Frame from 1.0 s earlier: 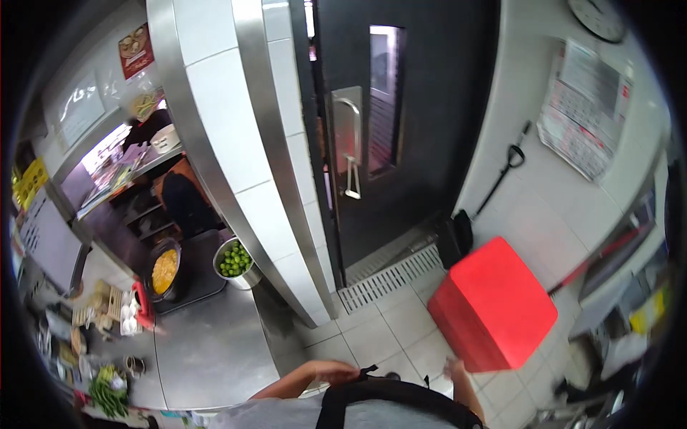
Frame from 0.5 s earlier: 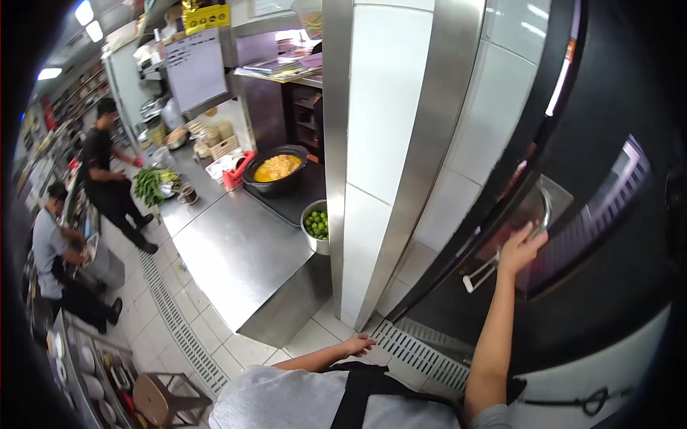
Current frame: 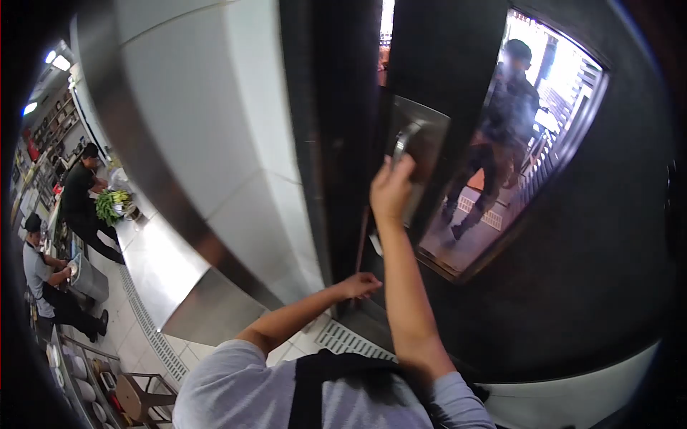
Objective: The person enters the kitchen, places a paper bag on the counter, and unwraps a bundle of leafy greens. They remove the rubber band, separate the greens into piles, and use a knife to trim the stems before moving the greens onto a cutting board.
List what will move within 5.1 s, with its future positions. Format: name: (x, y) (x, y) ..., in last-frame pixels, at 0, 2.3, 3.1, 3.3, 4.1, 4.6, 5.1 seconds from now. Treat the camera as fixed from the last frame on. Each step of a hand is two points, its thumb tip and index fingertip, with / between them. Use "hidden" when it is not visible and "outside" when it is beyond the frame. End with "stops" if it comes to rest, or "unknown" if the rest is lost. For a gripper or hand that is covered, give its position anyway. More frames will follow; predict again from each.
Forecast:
black swing door with window: (494, 204) hidden hidden hidden (341, 117) hidden hidden
brown paper bag: hidden hidden hidden hidden hidden (181, 381) outside

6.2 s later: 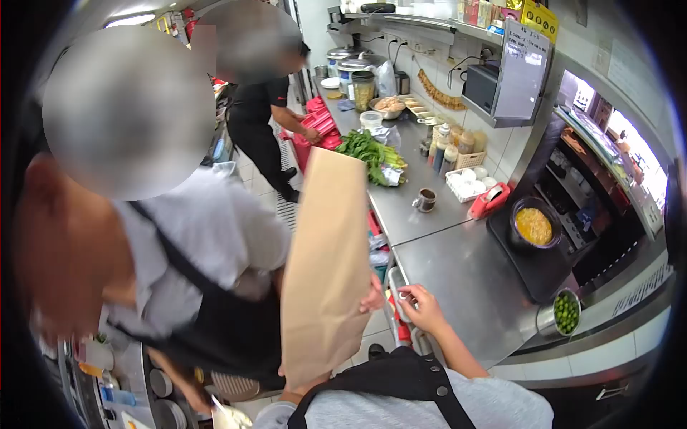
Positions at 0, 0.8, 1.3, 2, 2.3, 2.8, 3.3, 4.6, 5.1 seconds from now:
brown paper bag: (324, 266) (269, 181) (294, 161) (354, 143) (370, 138) (372, 139) (379, 132) (378, 125) (378, 125)
bunch of leafy greens: (372, 158) (372, 158) (372, 158) (372, 158) (362, 149) (361, 138) (366, 150) (371, 149) (376, 164)
crumpled newspaper wrapping: (386, 139) (386, 139) (386, 139) (371, 142) (372, 129) (365, 117) (373, 124) (379, 115) (379, 115)
left hand: (355, 279)/(377, 288) (276, 178)/(292, 179) (291, 163)/(299, 169) (351, 127)/(350, 131) (371, 129)/(374, 122) (377, 136)/(381, 125) (375, 120)/(374, 117) (361, 150)/(382, 134) (363, 143)/(383, 137)
right hand: (402, 300)/(402, 289) (331, 208)/(332, 205) (352, 117)/(355, 114) (369, 136)/(377, 145) (365, 129)/(376, 137) (363, 123)/(375, 125) (380, 156)/(383, 158) (407, 153)/(410, 161) (413, 172)/(408, 175)

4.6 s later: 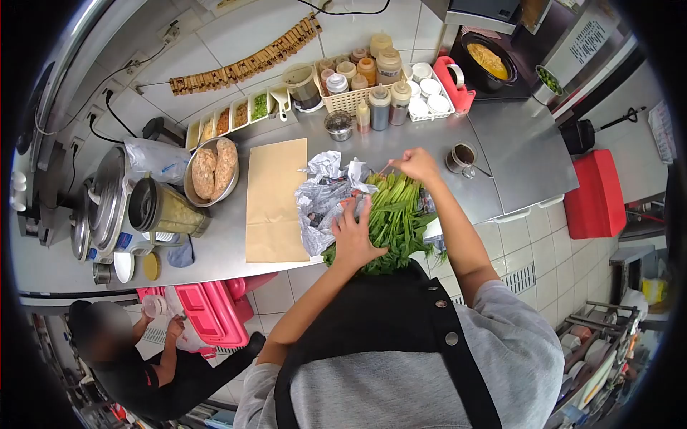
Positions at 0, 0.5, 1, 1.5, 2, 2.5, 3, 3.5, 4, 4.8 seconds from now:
bunch of leafy greens: (386, 223) (375, 219) (367, 218) (350, 206) (339, 202) (337, 199) (327, 196) (319, 190) (316, 188) (311, 193)
torn scrap of newspaper: hidden hidden (431, 213) (416, 199) (401, 185) (397, 193) (388, 188) (410, 164) (425, 156) (419, 171)
red rubber band: (384, 168) hidden hidden hidden hidden hidden hidden (368, 154) (377, 144) (397, 120)
left hand: (384, 244)/(367, 194) (358, 237)/(348, 194) (346, 230)/(336, 197) (347, 220)/(356, 187) (332, 214)/(309, 177) (319, 202)/(299, 170) (364, 216)/(328, 169) (319, 202)/(302, 155) (315, 198)/(298, 156) (360, 182)/(325, 139)
right hand: (395, 160)/(409, 161) (386, 162)/(389, 171) (419, 181)/(425, 189) (394, 185)/(387, 184) (391, 157)/(393, 162) (391, 175)/(398, 182) (383, 160)/(388, 167) (378, 145)/(387, 148) (395, 145)/(404, 146) (404, 116)/(393, 123)

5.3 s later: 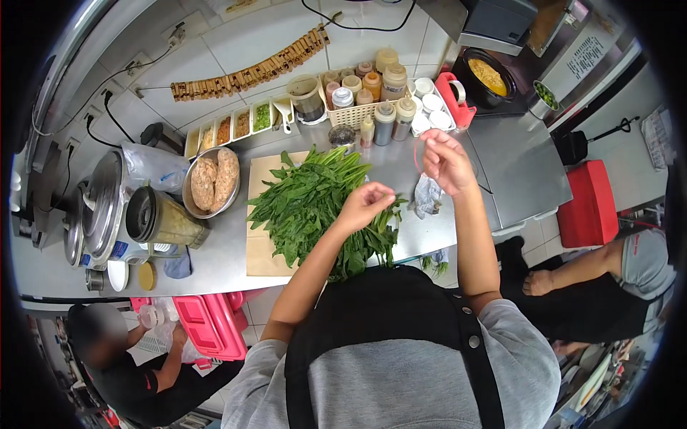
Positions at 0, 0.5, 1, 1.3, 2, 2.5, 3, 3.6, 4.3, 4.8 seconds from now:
brown paper bag: (270, 214) (270, 214) (270, 214) (270, 214) (270, 214) (270, 214) (267, 223) (262, 233) stops
bunch of leafy greens: (319, 209) (319, 209) (328, 217) (326, 214) (373, 201) (373, 202) (365, 209) stops
red rubber band: (418, 153) (416, 201) hidden hidden hidden hidden hidden hidden hidden hidden
left hand: (394, 198)/(394, 191) (415, 220)/(407, 219) (299, 175)/(269, 163) (295, 184)/(276, 180) (358, 197)/(353, 174) (329, 178)/(308, 160) unknown
right hand: (431, 137)/(414, 128) (416, 164)/(430, 129) (377, 222)/(381, 222) (382, 213)/(386, 209) (391, 205)/(376, 203) (423, 211)/(413, 213) (424, 217)/(432, 209) (432, 220)/(434, 206) (357, 297)/(347, 293) (266, 417)/(263, 416)

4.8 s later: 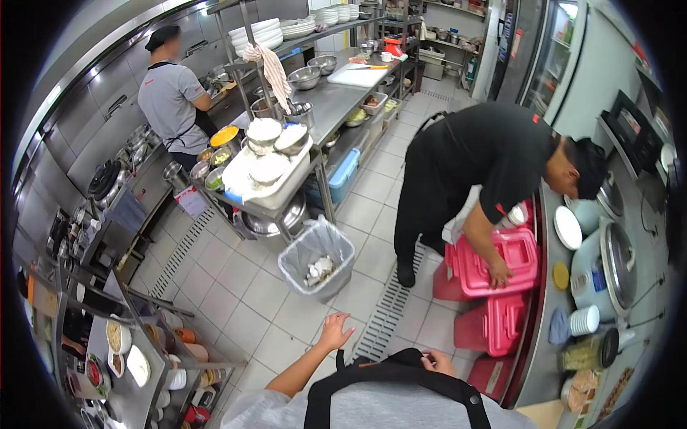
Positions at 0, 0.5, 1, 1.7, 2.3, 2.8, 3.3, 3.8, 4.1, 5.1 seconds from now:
orange-handled knife: (370, 68) (370, 68) (370, 68) (366, 74) (346, 87) (325, 174) (323, 253) (346, 385) outside hidden
left hand: (353, 326)/(348, 311) (352, 210)/(346, 205) (354, 123)/(353, 123) (337, 84)/(333, 88) (339, 102)/(335, 108) (412, 164)/(414, 170) (437, 198)/(439, 205) (480, 324)/(480, 328) (477, 398)/(477, 399) outside
right hand: (424, 357)/(425, 351) (416, 153)/(416, 149) (387, 101)/(388, 99) (375, 77)/(374, 74) (352, 74)/(354, 78) (330, 170)/(331, 170) (327, 242)/(323, 243) (352, 379)/(346, 373) (352, 425)/(344, 420) unknown

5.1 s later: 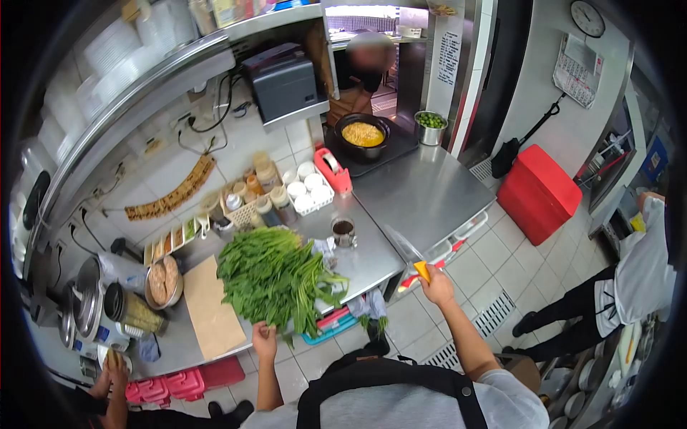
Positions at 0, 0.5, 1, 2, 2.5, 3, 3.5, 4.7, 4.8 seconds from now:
orange-handled knife: (412, 257) (379, 219) stops
left hand: (273, 325)/(267, 322) (261, 306)/(256, 310) (265, 319)/(258, 323) (257, 305)/(251, 309) (260, 306)/(248, 316) (269, 296)/(260, 303) (266, 318)/(263, 322) (268, 316)/(265, 318) (272, 317)/(268, 318)
right hand: (421, 276)/(429, 264) (398, 229)/(399, 217) (398, 189)/(398, 181) (375, 108)/(376, 107) (370, 112)/(368, 106) (372, 107)/(372, 115) (376, 105)/(374, 106) stops

